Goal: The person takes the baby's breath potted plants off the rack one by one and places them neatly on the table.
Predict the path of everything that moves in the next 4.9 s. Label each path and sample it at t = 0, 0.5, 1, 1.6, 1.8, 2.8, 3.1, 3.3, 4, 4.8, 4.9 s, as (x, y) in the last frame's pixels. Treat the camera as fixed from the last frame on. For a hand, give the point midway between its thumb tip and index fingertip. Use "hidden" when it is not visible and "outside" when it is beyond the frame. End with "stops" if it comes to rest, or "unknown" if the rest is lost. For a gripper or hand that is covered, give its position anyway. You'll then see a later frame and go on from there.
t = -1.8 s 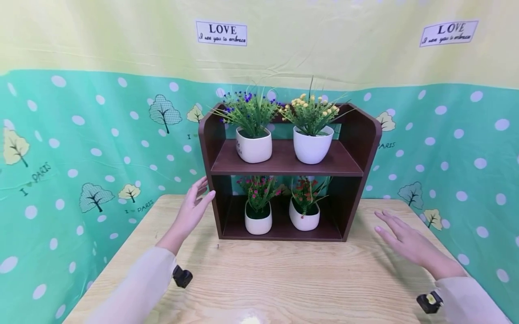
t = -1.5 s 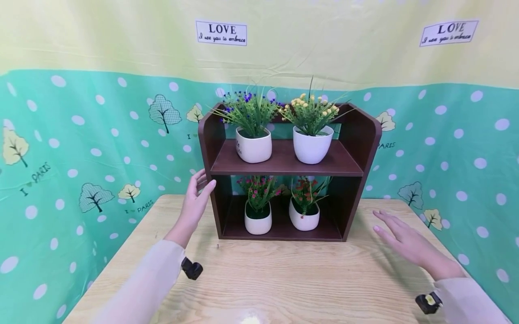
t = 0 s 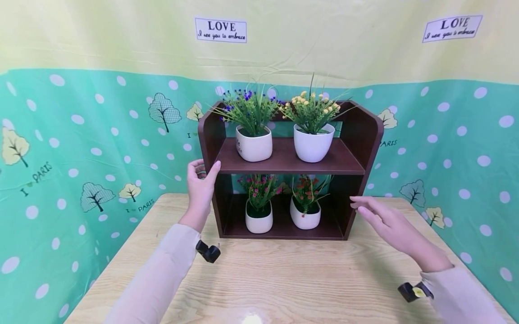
white pot with yellow flowers: (313, 132) (313, 132) (313, 132) (313, 132) (312, 132) (317, 132) (321, 134) (323, 135) (335, 143) (368, 160) (376, 165)
right hand: (355, 205) (340, 180) (331, 158) (326, 131) (322, 128) (323, 128) (328, 130) (331, 131) (344, 141) (373, 168) (380, 173)

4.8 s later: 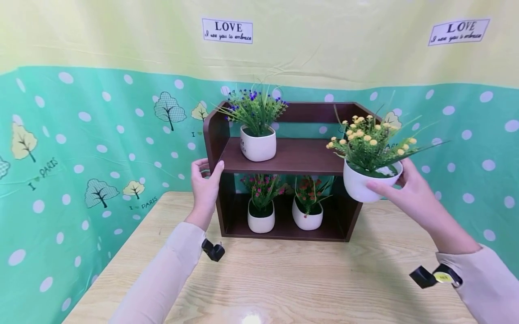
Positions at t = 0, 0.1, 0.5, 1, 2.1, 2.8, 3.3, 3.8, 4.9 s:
white pot with yellow flowers: (372, 162) (379, 167) (395, 181) (402, 193) (407, 235) (424, 254) (428, 253) (435, 252) (435, 252)
right hand: (377, 170) (385, 175) (402, 190) (408, 205) (414, 238) (437, 261) unknown

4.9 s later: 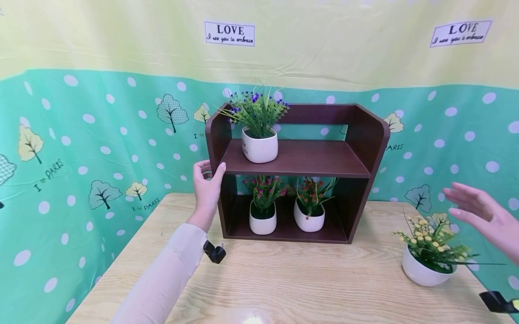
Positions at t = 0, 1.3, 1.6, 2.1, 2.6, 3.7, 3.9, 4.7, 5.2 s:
right hand: (453, 196) (379, 178) (356, 171) (314, 155) (286, 143) (262, 132) stops

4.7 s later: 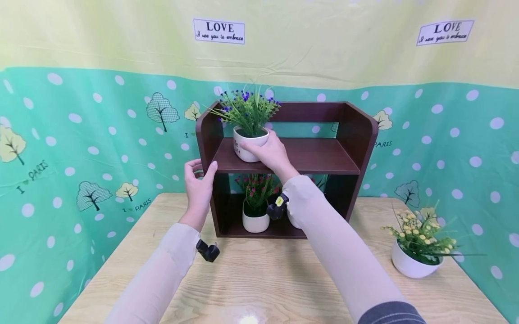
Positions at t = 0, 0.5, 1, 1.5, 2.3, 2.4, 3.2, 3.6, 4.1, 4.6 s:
white pot with purple flowers: (251, 131) (253, 130) (254, 128) (258, 130) (275, 128) (279, 128) (304, 140) (315, 152) (331, 173) (350, 196)
right hand: (251, 133) (253, 132) (255, 131) (261, 134) (279, 134) (283, 134) (311, 147) (322, 159) (340, 181) (362, 204)

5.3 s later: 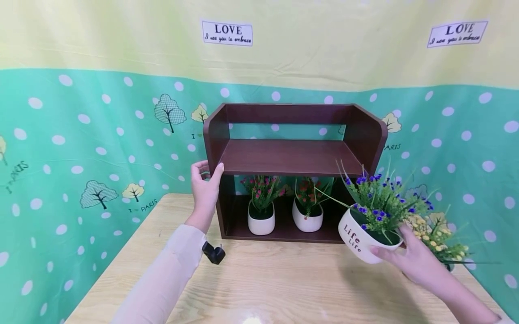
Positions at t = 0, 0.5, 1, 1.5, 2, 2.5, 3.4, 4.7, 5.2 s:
white pot with purple flowers: (374, 224) (374, 236) (371, 243) (364, 251) stops
right hand: (390, 234) (385, 248) (375, 251) (369, 260) (366, 261) (363, 263) (374, 261) (400, 215) (393, 188)

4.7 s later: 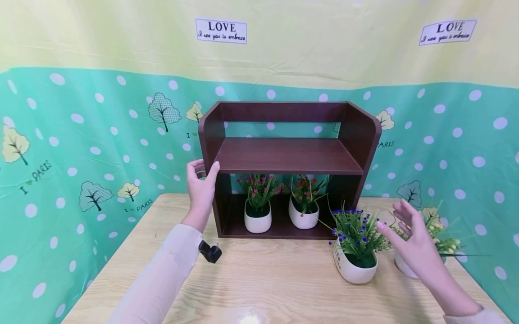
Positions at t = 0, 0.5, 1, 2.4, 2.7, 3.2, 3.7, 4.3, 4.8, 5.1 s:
left hand: (206, 161) (206, 161) (206, 161) (206, 161) (205, 161) (206, 159) (247, 181) (290, 215) (296, 210) (299, 205)
right hand: (394, 211) (387, 184) (377, 167) (365, 163) stops

